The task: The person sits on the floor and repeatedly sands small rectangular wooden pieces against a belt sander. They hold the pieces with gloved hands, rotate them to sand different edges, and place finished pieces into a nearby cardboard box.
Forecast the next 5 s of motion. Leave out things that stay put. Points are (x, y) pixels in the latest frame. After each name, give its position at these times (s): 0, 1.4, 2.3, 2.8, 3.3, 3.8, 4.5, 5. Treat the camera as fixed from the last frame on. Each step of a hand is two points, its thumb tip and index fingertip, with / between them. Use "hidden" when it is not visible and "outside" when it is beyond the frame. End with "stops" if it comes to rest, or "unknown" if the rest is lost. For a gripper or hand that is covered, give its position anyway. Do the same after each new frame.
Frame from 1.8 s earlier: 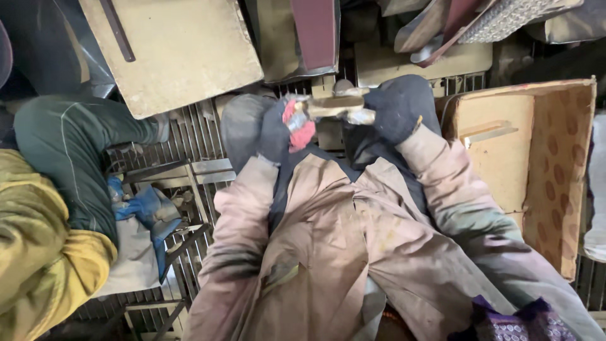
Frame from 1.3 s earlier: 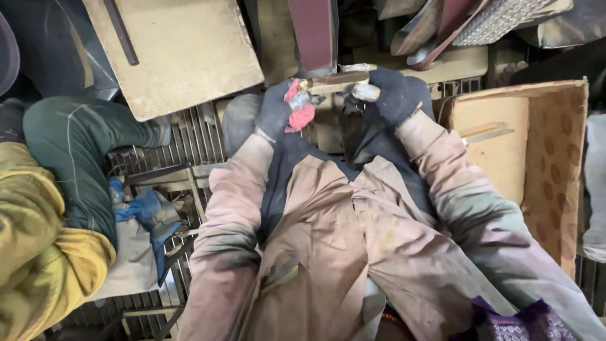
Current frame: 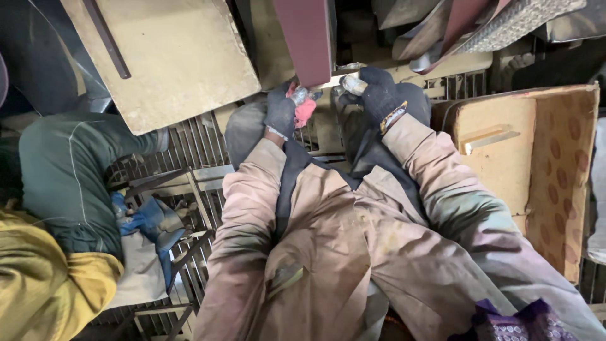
brass-colored rectangular handle piece: (331, 81) (329, 85) (351, 130) (351, 134) (355, 137) (389, 131) (531, 147) (503, 168)
left hand: (298, 93)/(300, 82) (297, 91)/(298, 84) (322, 162)/(319, 161) (328, 162)/(329, 158) (331, 162)/(332, 159) (325, 154)/(332, 153) (324, 149)/(330, 141) (315, 147)/(320, 140)
right hand: (334, 88)/(334, 80) (331, 88)/(330, 77) (367, 126)/(368, 110) (367, 123)/(367, 108) (370, 118)/(372, 110) (413, 109)/(403, 93) (563, 142)/(577, 123) (418, 124)/(416, 104)

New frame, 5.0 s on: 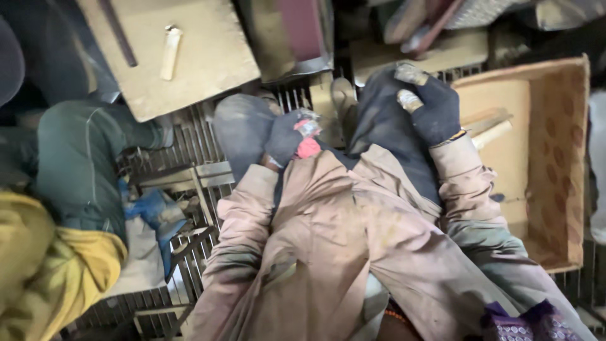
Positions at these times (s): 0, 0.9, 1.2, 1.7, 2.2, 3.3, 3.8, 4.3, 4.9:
brass-colored rectangular handle piece: (170, 53) (170, 53) (170, 53) (170, 53) (170, 53) (161, 41) (197, 109) (269, 152) (326, 147)
left hand: (308, 126)/(312, 119) (225, 136)/(204, 127) (227, 128)/(212, 121) (231, 132)/(205, 121) (216, 118)/(207, 115) (161, 56)/(160, 58) (202, 134)/(201, 123) (252, 181)/(260, 162) (297, 165)/(300, 148)
right hand: (406, 95)/(404, 74) (372, 64)/(375, 57) (372, 62)/(374, 55) (370, 64)/(373, 55) (367, 63)/(373, 54) (372, 59)/(384, 52) (373, 58)/(376, 49) (327, 144)/(329, 118) (355, 147)/(339, 135)

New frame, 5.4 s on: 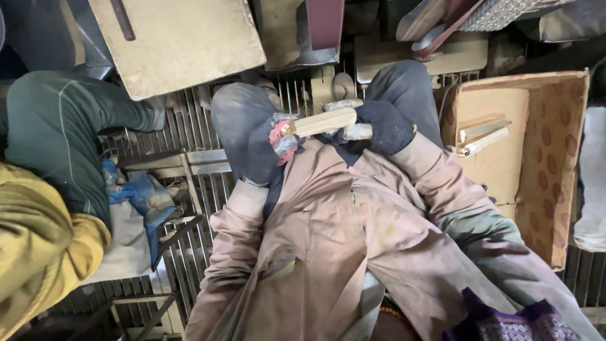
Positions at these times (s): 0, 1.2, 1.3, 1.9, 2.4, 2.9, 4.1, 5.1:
brass-colored rectangular handle piece: (323, 122) (296, 53) (296, 52) (307, 48) (317, 45) (319, 82) (292, 56) (294, 54)
left hand: (290, 133)/(293, 120) (274, 64)/(277, 61) (274, 63)/(278, 60) (284, 63)/(287, 58) (293, 61)/(298, 60) (286, 97)/(291, 86) (269, 66)/(272, 64) (275, 65)/(276, 62)
right hand: (346, 136)/(340, 122) (316, 53)/(312, 56) (316, 52)/(312, 55) (322, 57)/(318, 61) (327, 59)/(324, 64) (339, 95)/(335, 94) (310, 60)/(307, 62) (314, 58)/(312, 59)

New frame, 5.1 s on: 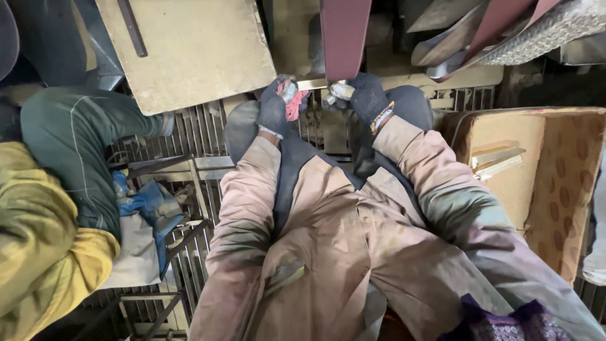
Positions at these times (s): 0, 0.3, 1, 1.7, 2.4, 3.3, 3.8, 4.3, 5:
brass-colored rectangular handle piece: (314, 83) (318, 81) (325, 81) (329, 80) (334, 82) (345, 118) (347, 74) stops
left hand: (292, 85)/(293, 81) (292, 83)/(292, 79) (296, 83)/(296, 79) (299, 83)/(299, 76) (303, 86)/(301, 80) (311, 131)/(316, 122) (314, 81)/(321, 83) (312, 78)/(318, 78) (314, 80)/(316, 76)
right hand: (335, 86)/(331, 87) (336, 84)/(333, 85) (339, 86)/(335, 84) (344, 87)/(339, 83) (349, 91)/(344, 85) (360, 131)/(360, 116) (367, 75)/(359, 73) (371, 69)/(365, 68) (366, 67)/(361, 65)

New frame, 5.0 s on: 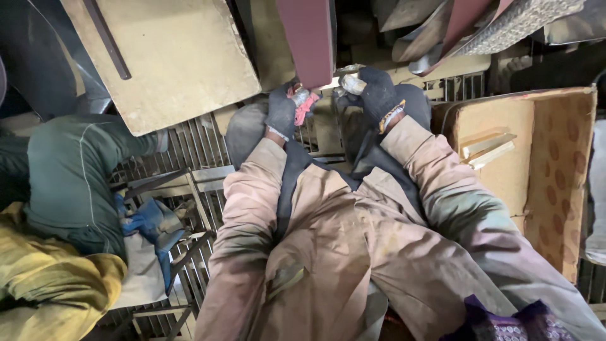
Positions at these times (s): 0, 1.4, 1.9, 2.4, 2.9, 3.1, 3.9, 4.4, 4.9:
brass-colored rectangular handle piece: (331, 82) (324, 86) (332, 157) (333, 124) (330, 85) (331, 86) (317, 101) (308, 90) (306, 88)
left hand: (301, 90)/(302, 86) (295, 89)/(300, 88) (304, 172)/(306, 161) (298, 137)/(302, 129) (300, 91)/(303, 86) (297, 87)/(301, 88) (285, 110)/(288, 102) (277, 95)/(280, 92) (277, 91)/(278, 90)
right hand: (348, 78)/(343, 75) (340, 78)/(335, 73) (352, 173)/(341, 141) (350, 140)/(353, 121) (346, 87)/(339, 88) (348, 84)/(340, 86) (342, 101)/(336, 99) (327, 93)/(324, 96) (324, 91)/(318, 87)

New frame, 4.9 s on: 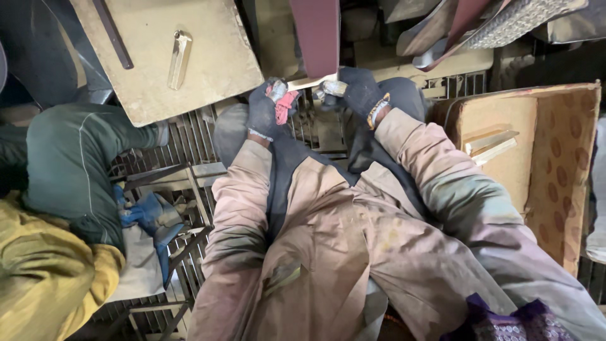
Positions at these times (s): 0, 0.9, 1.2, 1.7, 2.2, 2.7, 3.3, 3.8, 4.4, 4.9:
brass-colored rectangular handle piece: (310, 81) (306, 84) (308, 86) (319, 106) (342, 131) (345, 133) (347, 136) (365, 134) (537, 147) (524, 134)
left hand: (281, 85)/(282, 83) (274, 90)/(277, 84) (277, 92)/(279, 88) (283, 123)/(292, 121) (318, 158)/(317, 157) (323, 165)/(324, 155) (325, 164)/(327, 155) (317, 158)/(323, 150) (320, 155)/(322, 147) (317, 154)/(319, 145)
right hand: (328, 83)/(322, 79) (323, 88)/(319, 88) (324, 91)/(320, 90) (343, 106)/(340, 99) (367, 112)/(367, 102) (363, 121)/(366, 104) (367, 118)/(365, 106) (391, 109)/(382, 94) (571, 148)/(581, 128) (473, 125)/(472, 107)

